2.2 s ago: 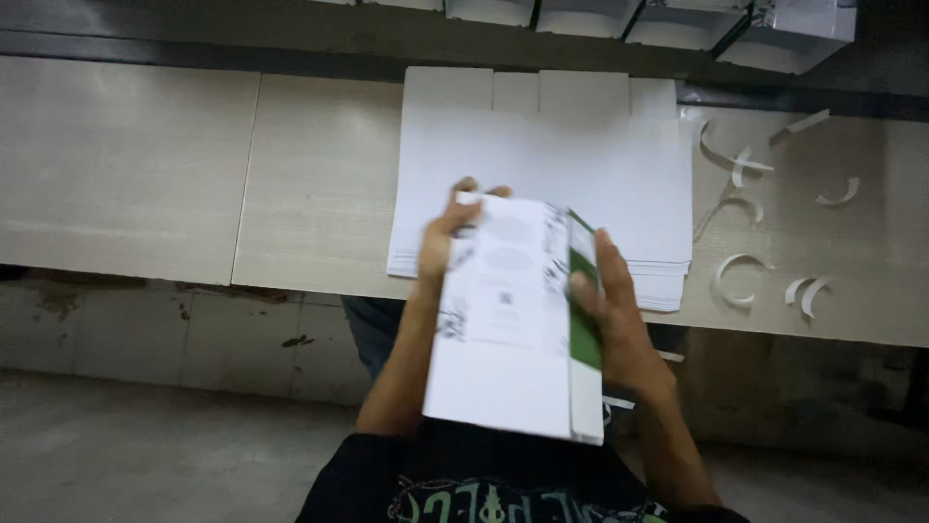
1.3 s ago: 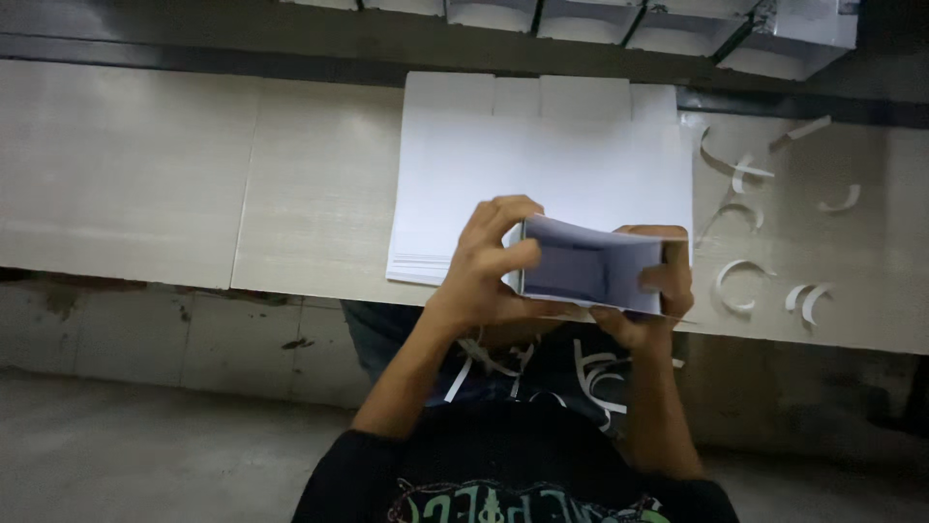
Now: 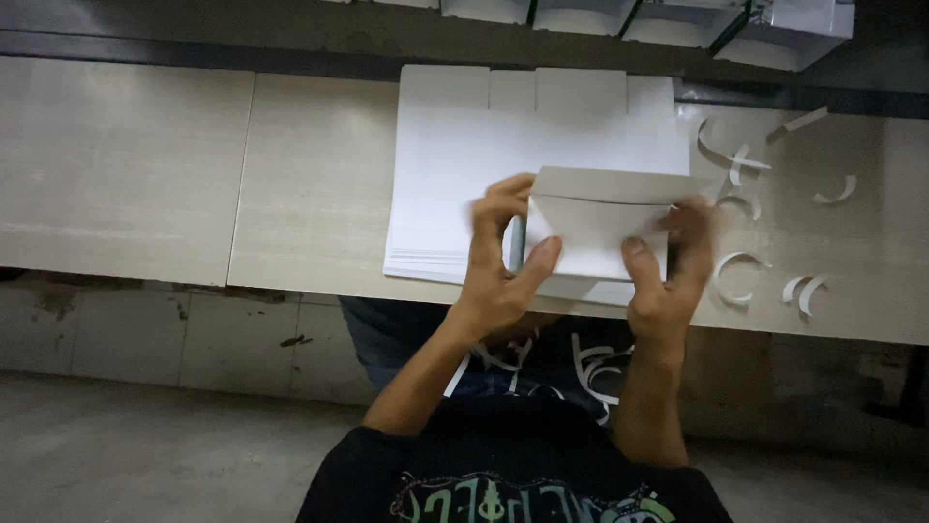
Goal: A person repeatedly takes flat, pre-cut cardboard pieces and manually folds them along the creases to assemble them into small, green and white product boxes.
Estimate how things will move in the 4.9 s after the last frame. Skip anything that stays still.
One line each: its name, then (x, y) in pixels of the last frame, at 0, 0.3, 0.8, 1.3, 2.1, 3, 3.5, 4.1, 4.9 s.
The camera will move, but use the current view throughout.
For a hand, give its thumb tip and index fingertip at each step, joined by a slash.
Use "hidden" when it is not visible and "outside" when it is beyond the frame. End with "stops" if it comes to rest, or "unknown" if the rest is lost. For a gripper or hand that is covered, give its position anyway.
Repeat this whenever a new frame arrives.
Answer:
green and white cardboard box: (598, 235) (596, 233) (536, 239) (527, 232) (589, 248) (591, 247) (581, 253) (574, 256) (587, 247)
curled white tape backing strip: hidden hidden hidden hidden (734, 193) (698, 210) (623, 226) (589, 233) (584, 239)
left hand: (557, 248)/(533, 220) (570, 288)/(566, 231) (570, 298)/(567, 245) (585, 289)/(573, 246) (560, 309)/(550, 253) (520, 238)/(528, 214) (518, 237)/(529, 217) (519, 321)/(542, 203) (553, 297)/(568, 292)
right hand: (630, 251)/(660, 222) (627, 257)/(642, 242) (568, 280)/(576, 277) (587, 274)/(584, 279) (699, 198)/(710, 191) (634, 266)/(651, 214) (575, 305)/(627, 270) (576, 301)/(588, 271) (592, 295)/(589, 283)

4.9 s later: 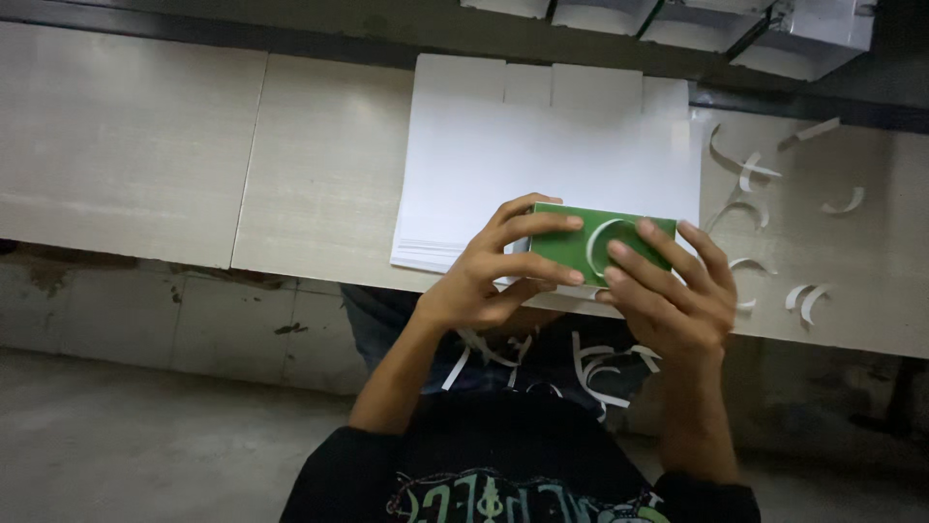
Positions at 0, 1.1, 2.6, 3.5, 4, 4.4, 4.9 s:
bunch of curled white paper strips: (762, 227) (762, 227) (742, 399) hidden hidden hidden hidden
curled white tape backing strip: (595, 240) hidden (630, 276) (630, 276) hidden hidden hidden
left hand: (565, 295)/(583, 290) (544, 232)/(539, 175) (522, 274)/(531, 252) (521, 276)/(529, 254) (529, 277)/(531, 260) (530, 274)/(535, 266) (526, 246)/(530, 234)
right hand: (603, 295)/(600, 283) (650, 307)/(677, 245) (801, 296)/(805, 278) (844, 349)/(845, 394) (664, 330)/(661, 322) (606, 281)/(612, 268) (591, 252)/(603, 258)

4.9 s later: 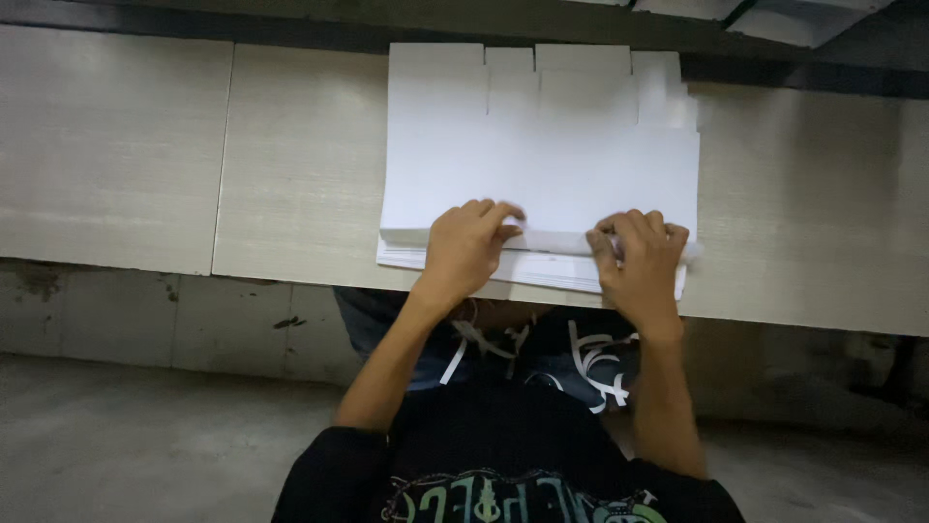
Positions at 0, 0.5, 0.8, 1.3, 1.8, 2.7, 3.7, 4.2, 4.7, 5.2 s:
green and white cardboard box blank: (540, 153) (547, 151) (547, 150) (543, 153) (548, 154) (541, 161) (517, 149) (505, 174) (470, 156) (456, 167)
left hand: (518, 238)/(521, 226) (499, 211)/(483, 154) (491, 201)/(487, 160) (527, 232)/(511, 181) (497, 244)/(468, 186) (530, 256)/(544, 240) (569, 266)/(583, 218) (502, 266)/(498, 256) (536, 285)/(534, 256) (410, 264)/(381, 260)
right hand: (586, 241)/(599, 247) (446, 276)/(462, 206) (486, 272)/(505, 197) (617, 240)/(639, 190) (615, 241)/(640, 192) (613, 254)/(626, 248) (542, 260)/(563, 174) (505, 259)/(533, 185) (503, 271)/(533, 182) (481, 259)/(506, 186)

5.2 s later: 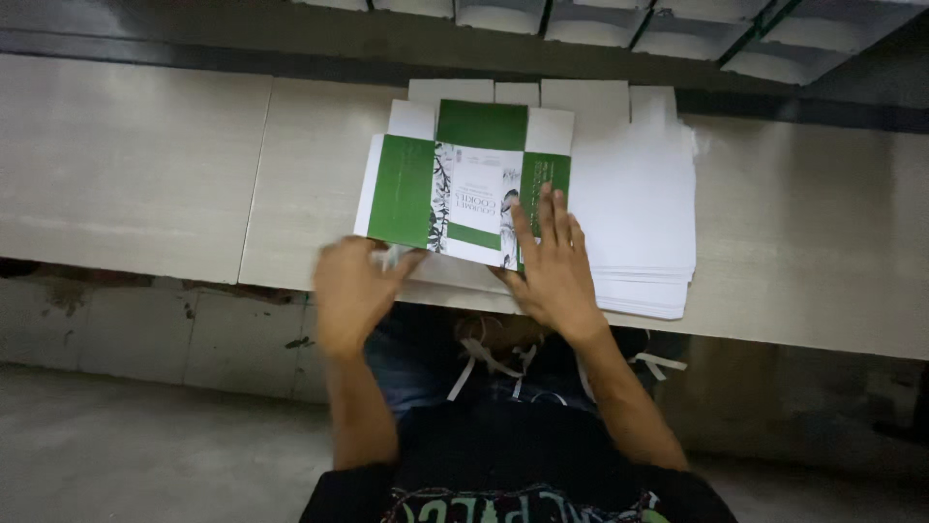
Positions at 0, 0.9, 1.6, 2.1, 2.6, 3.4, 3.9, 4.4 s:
green and white cardboard box blank: (467, 189) (463, 167) (456, 178) (443, 163) (428, 174) (395, 187) (496, 330) (521, 305)
curled white tape backing strip: hidden hidden hidden hidden hidden (690, 314) (855, 250) (855, 250)
left hand: (423, 277)/(395, 274) (489, 231)/(387, 172) (536, 296)/(540, 281) (546, 278)/(528, 264) (550, 281)/(534, 267) (399, 302)/(396, 274) (341, 251)/(383, 269) (504, 224)/(487, 217)
right hand: (489, 275)/(514, 208) (520, 319)/(540, 307) (554, 315)/(556, 310) (554, 343)/(557, 357) (582, 310)/(604, 305) (682, 299)/(675, 306) (738, 269)/(696, 240) (607, 273)/(601, 240)

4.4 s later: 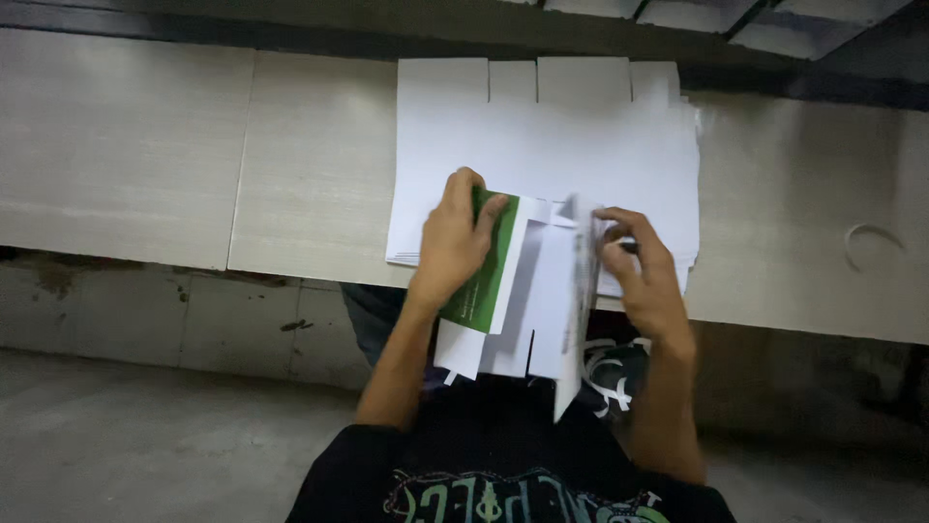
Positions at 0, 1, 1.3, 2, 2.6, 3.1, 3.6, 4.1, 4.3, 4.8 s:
green and white cardboard box blank: (520, 291) (534, 298) (534, 299) (535, 295) (542, 285) (541, 260) (538, 257) (539, 259) (540, 257) (540, 285)
left hand: (502, 206)/(485, 200) (531, 205)/(509, 226) (531, 207)/(509, 226) (524, 200)/(506, 222) (534, 190)/(513, 212) (499, 187)/(503, 149) (510, 214)/(516, 169) (511, 213)/(516, 168) (509, 212)/(515, 168) (545, 238)/(501, 193)
right hand: (609, 258)/(602, 222) (533, 257)/(546, 211) (531, 262)/(543, 219) (522, 263)/(539, 218) (542, 201)/(542, 218) (560, 210)/(544, 177) (540, 218)/(530, 178) (525, 268)/(513, 225) (521, 348)/(507, 313) (563, 294)/(620, 219)

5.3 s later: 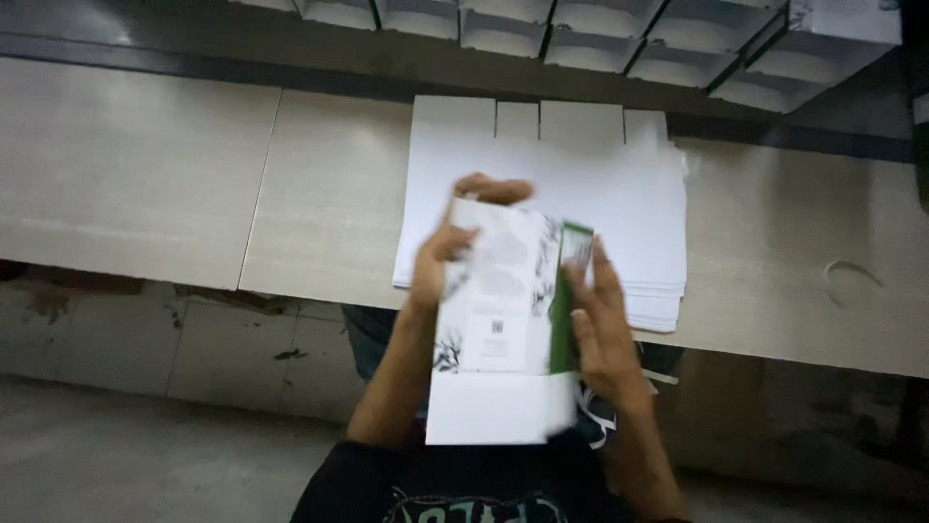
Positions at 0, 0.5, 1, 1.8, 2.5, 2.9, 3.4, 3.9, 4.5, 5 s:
green and white cardboard box blank: (508, 320) (609, 320) (584, 257) (582, 231) (587, 248) (579, 253) (543, 256) (531, 242) (525, 239) (531, 244)
left hand: (462, 241)/(477, 220) (523, 280)/(535, 207) (560, 313)/(541, 264) (552, 292)/(550, 258) (554, 301)/(550, 267) (552, 302)/(565, 259) (543, 301)/(584, 267) (550, 287)/(580, 254) (552, 277)/(575, 255) (554, 281)/(581, 257)
right hand: (580, 316)/(567, 268) (593, 327)/(607, 320) (572, 316)/(616, 289) (607, 367)/(730, 322) (618, 272)/(627, 258) (598, 290)/(602, 287) (578, 297)/(571, 293) (585, 278)/(575, 276) (587, 279)/(582, 283) (585, 293)/(589, 284)

